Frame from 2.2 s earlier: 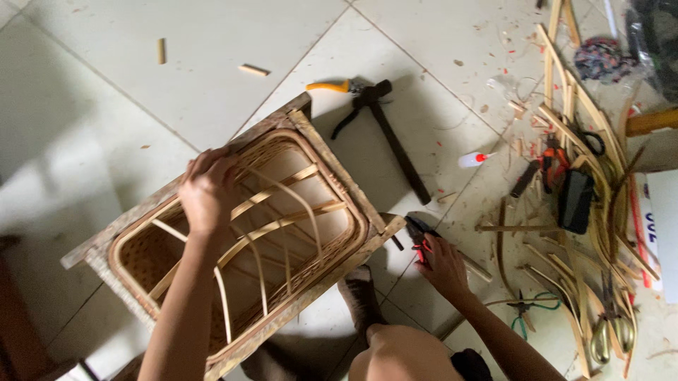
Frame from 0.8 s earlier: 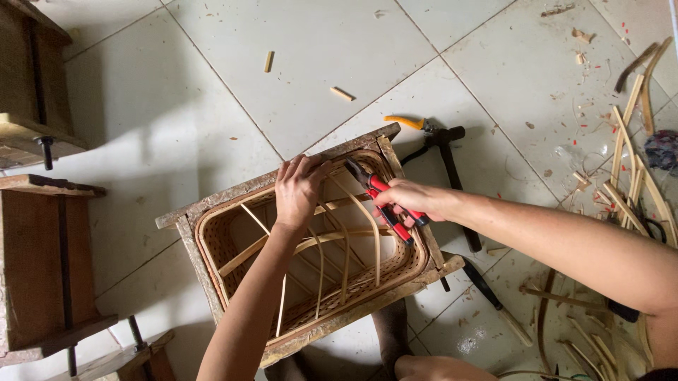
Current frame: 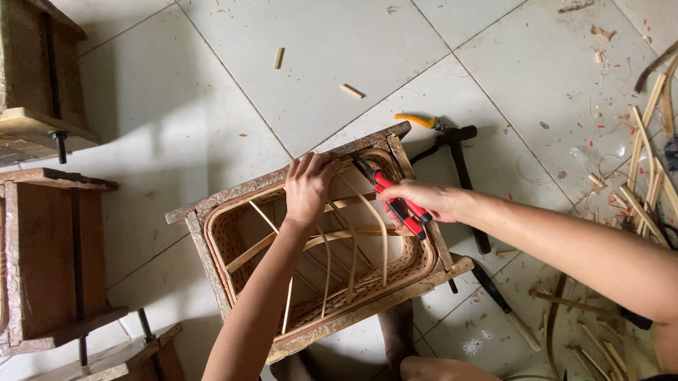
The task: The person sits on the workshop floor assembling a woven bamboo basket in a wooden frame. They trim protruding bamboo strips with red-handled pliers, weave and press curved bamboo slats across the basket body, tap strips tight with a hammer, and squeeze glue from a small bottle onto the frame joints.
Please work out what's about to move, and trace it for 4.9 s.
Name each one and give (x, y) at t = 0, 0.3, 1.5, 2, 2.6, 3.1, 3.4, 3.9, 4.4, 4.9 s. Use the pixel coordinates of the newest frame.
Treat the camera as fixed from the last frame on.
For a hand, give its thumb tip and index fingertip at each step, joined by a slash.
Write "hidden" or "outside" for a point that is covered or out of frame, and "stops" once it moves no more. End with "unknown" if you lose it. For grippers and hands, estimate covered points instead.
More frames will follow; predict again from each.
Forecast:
woven bamboo basket in wooden frame: (321, 247) (322, 247) (306, 239) (294, 233) (314, 241) (317, 257) (322, 263) (338, 270) stops
red-handled pliers: (391, 196) (392, 197) (472, 306) (461, 311) (466, 292) (473, 227) (422, 232) (388, 235) (386, 232) (386, 229)
left hand: (324, 173)/(334, 159) (323, 176)/(334, 160) (216, 302)/(195, 282) (225, 319)/(205, 298) (221, 220)/(199, 190) (219, 265)/(205, 262) (285, 208)/(289, 198) (352, 179)/(359, 168) stops
right hand: (378, 197)/(385, 211) (380, 197)/(385, 206) (458, 315)/(476, 297) (452, 326)/(468, 307) (452, 291)/(443, 278) (458, 229)/(453, 219) (417, 250)/(396, 235) (386, 248)/(379, 248) (377, 239)/(371, 241) (380, 237)/(373, 238)

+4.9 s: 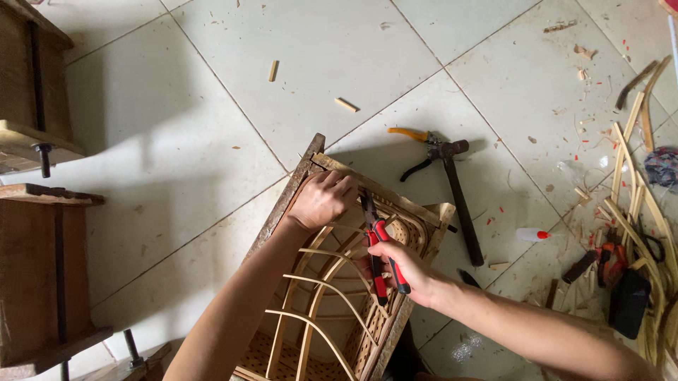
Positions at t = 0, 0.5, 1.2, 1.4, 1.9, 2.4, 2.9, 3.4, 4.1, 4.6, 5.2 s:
woven bamboo basket in wooden frame: (331, 284) (324, 283) (332, 255) (332, 243) (265, 232) (269, 242) (299, 265) (307, 262) stops
red-handled pliers: (380, 243) (379, 249) (451, 314) (446, 308) (462, 345) stops
small glue bottle with red cap: (531, 235) (531, 235) (531, 235) (531, 235) (531, 235) (532, 250) (437, 232) (408, 210) (417, 221) (427, 235) (439, 247)
left hand: (346, 192)/(353, 185) (341, 199)/(355, 184) outside/(270, 360) (285, 370)/(259, 349) (242, 320)/(235, 293) (303, 317)/(301, 297) (334, 349)/(327, 318) (236, 340)/(201, 323) stops
right hand: (374, 250)/(366, 251) (374, 258)/(370, 262) (441, 322)/(443, 303) (427, 325)/(428, 305) (507, 312)/(519, 301) (508, 232)/(524, 227) (424, 241)/(437, 222) (398, 216)/(413, 198) (406, 224)/(421, 210) (415, 238)/(429, 222) (427, 251)/(440, 237)

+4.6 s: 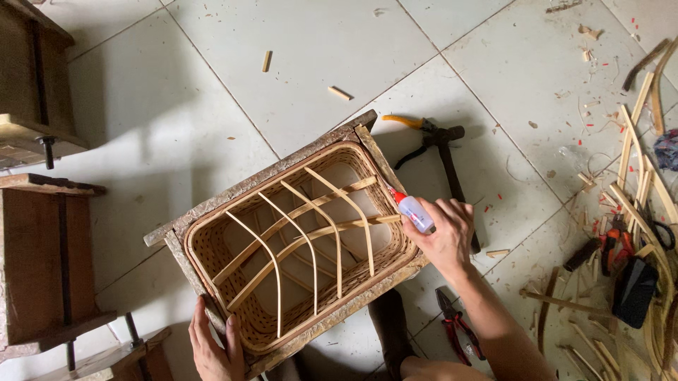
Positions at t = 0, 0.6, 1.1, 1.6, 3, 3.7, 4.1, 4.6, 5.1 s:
small glue bottle with red cap: (413, 213) (426, 225) (438, 244) (443, 261) (422, 267) (443, 257) (387, 279) (387, 280) (406, 269)
left hand: (231, 317)/(196, 301) (231, 318)/(196, 301) (230, 318)/(194, 303) (229, 318)/(192, 302) (232, 334)/(201, 317) (228, 336)/(198, 319) (229, 330)/(209, 313) stops
right hand: (405, 219)/(419, 202) (417, 231)/(430, 217) (428, 248)/(440, 233) (433, 264)/(442, 247) (439, 263)/(417, 253) (453, 269)/(438, 246) (403, 285)/(380, 264) (408, 272)/(380, 265) (432, 261)/(403, 255)

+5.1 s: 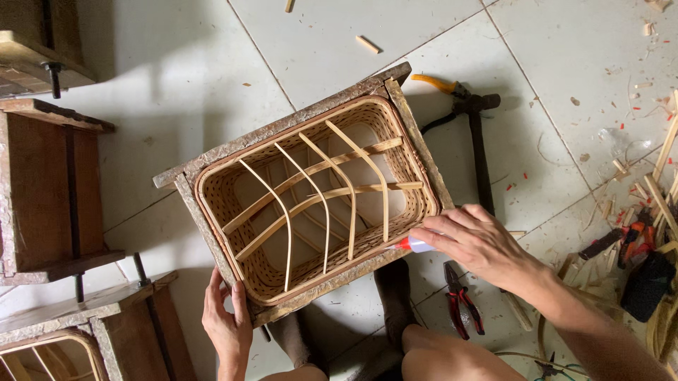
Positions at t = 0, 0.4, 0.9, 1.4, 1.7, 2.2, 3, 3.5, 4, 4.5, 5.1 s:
woven bamboo basket in wooden frame: (316, 199) (324, 190) (335, 179) (335, 179) (334, 179) (333, 181) (332, 182) (332, 181) (334, 177) (340, 167) (340, 167)
small glue bottle with red cap: (417, 243) (408, 249) (339, 261) (347, 256) (364, 245) (370, 245) (375, 245) (397, 236) (427, 224) (287, 270) (278, 257)
left hand: (237, 283)/(218, 266) (258, 293)/(227, 267) (247, 274)/(240, 255) (248, 273)/(241, 254) (248, 273)/(241, 254) (247, 275)/(240, 257) (246, 277)/(238, 259) (246, 277)/(238, 261) (248, 269)/(244, 251) (252, 260)/(254, 239) (256, 260)/(255, 239)
right hand: (446, 237)/(418, 228) (410, 260)/(398, 237) (353, 272)/(332, 248) (362, 260)/(340, 242) (379, 255)/(355, 235) (385, 252)/(360, 233) (392, 253)/(368, 233) (415, 242)/(391, 224) (432, 243)/(407, 213) (286, 276)/(288, 285) (276, 259)/(278, 274)

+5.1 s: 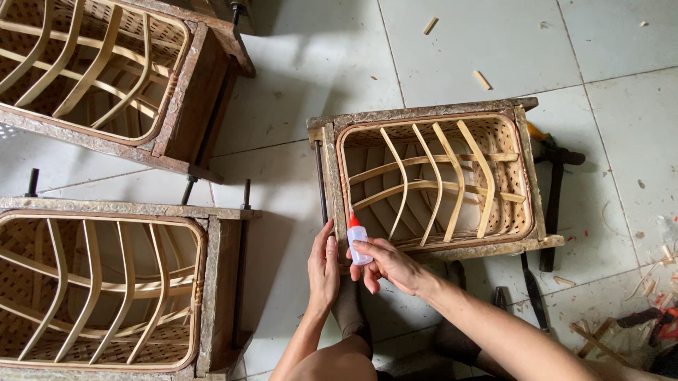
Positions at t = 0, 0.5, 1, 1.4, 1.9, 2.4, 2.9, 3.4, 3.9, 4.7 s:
small glue bottle with red cap: (358, 242) (361, 259) (365, 280) (357, 219) (348, 190) (350, 198) (351, 204) (353, 218) (353, 221) (360, 249)
right hand: (359, 242)/(349, 258) (362, 257)/(352, 273) (366, 279)/(357, 294) (359, 224)/(351, 237) (348, 188)/(343, 206) (350, 197)/(344, 214) (351, 203)/(344, 221) (355, 214)/(345, 233) (354, 219)/(345, 238) (362, 246)/(352, 265)

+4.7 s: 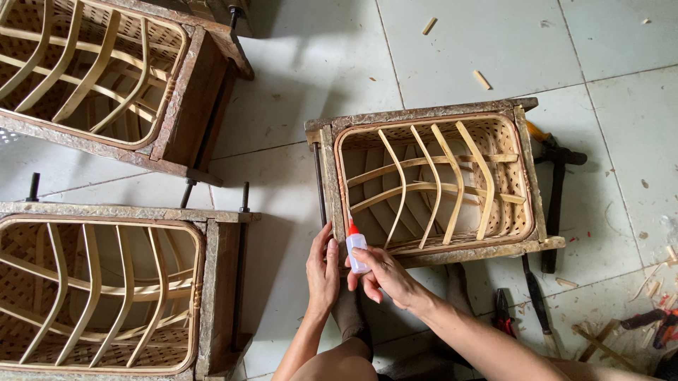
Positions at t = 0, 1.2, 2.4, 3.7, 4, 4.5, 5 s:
woven bamboo basket in wooden frame: (432, 184) (420, 218) (421, 222) (416, 226) (412, 230) (406, 236) (400, 237)
small glue bottle with red cap: (357, 252) (400, 152) (417, 140) (442, 140) (452, 141) (463, 141) (482, 142)
left hand: (334, 242)/(329, 223) (315, 268)/(313, 252) (313, 273)/(311, 256) (309, 275)/(307, 260) (307, 277)/(304, 262) (302, 279)/(299, 266) (299, 281)/(295, 267)
right hand: (359, 248)/(349, 268) (401, 166)/(390, 141) (422, 149)/(406, 132) (460, 145)/(434, 132) (480, 143)/(445, 130) (484, 145)/(455, 130) (486, 153)/(471, 132)

